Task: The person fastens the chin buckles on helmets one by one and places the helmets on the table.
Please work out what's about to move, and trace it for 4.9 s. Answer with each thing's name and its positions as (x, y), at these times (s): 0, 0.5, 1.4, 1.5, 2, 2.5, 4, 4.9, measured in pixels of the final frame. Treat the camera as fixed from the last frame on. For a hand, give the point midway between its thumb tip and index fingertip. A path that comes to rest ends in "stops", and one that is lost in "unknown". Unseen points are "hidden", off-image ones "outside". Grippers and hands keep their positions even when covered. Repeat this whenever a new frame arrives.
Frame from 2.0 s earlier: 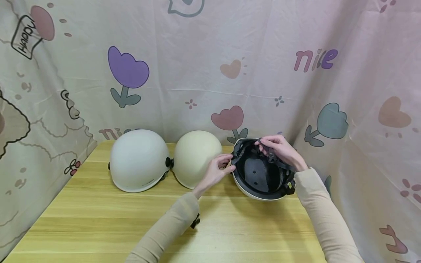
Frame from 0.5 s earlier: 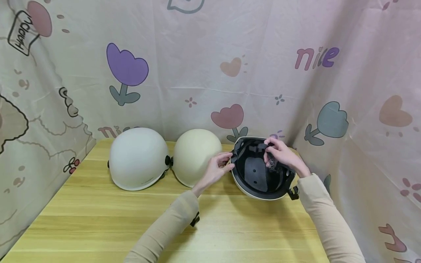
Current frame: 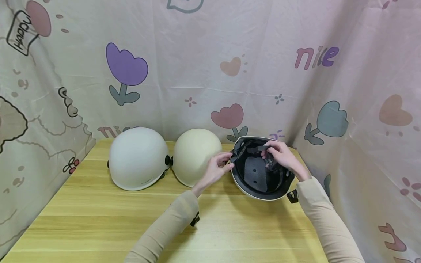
right hand: (262, 151) (261, 148) (255, 151) (255, 152) (258, 155) (260, 158) (260, 158) (260, 163)

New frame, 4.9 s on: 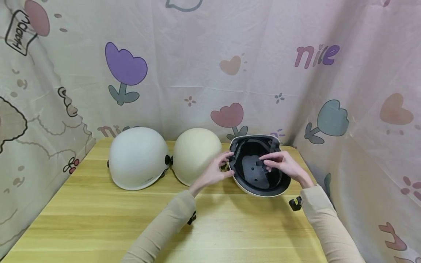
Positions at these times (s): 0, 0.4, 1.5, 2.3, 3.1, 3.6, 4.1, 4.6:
left hand: (230, 163) (231, 163) (225, 159) (237, 159) (243, 170) stops
right hand: (260, 162) (262, 164) (264, 167) (265, 169) (263, 170) (258, 167) (256, 167) (254, 168)

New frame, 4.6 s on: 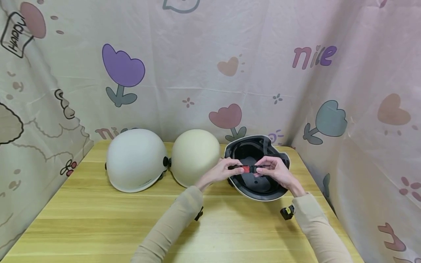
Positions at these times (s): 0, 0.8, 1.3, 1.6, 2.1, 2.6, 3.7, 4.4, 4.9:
left hand: (239, 173) (240, 175) (240, 176) (241, 175) (241, 169) (238, 167) (233, 167) (230, 166) (228, 167)

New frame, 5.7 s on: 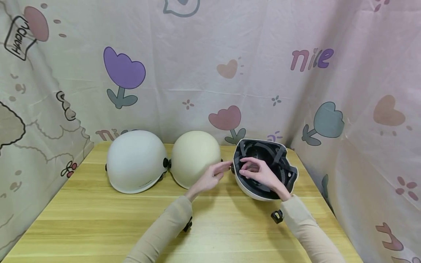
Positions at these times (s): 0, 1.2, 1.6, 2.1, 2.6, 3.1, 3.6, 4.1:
white helmet with black lining and chin strap: (264, 169) (258, 166) (252, 165) (248, 165) (246, 165) (245, 164) (248, 164) (250, 162)
left hand: (225, 169) (226, 166) (226, 162) (223, 160) (223, 158) stops
right hand: (237, 168) (243, 154) (247, 151) (252, 147) (255, 145) (259, 144) (269, 143) (274, 145)

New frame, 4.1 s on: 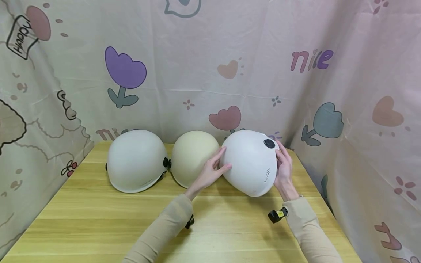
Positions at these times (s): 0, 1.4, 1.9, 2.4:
left hand: (225, 156) (231, 163) (231, 165) unknown
right hand: (274, 145) (276, 150) (278, 155) unknown

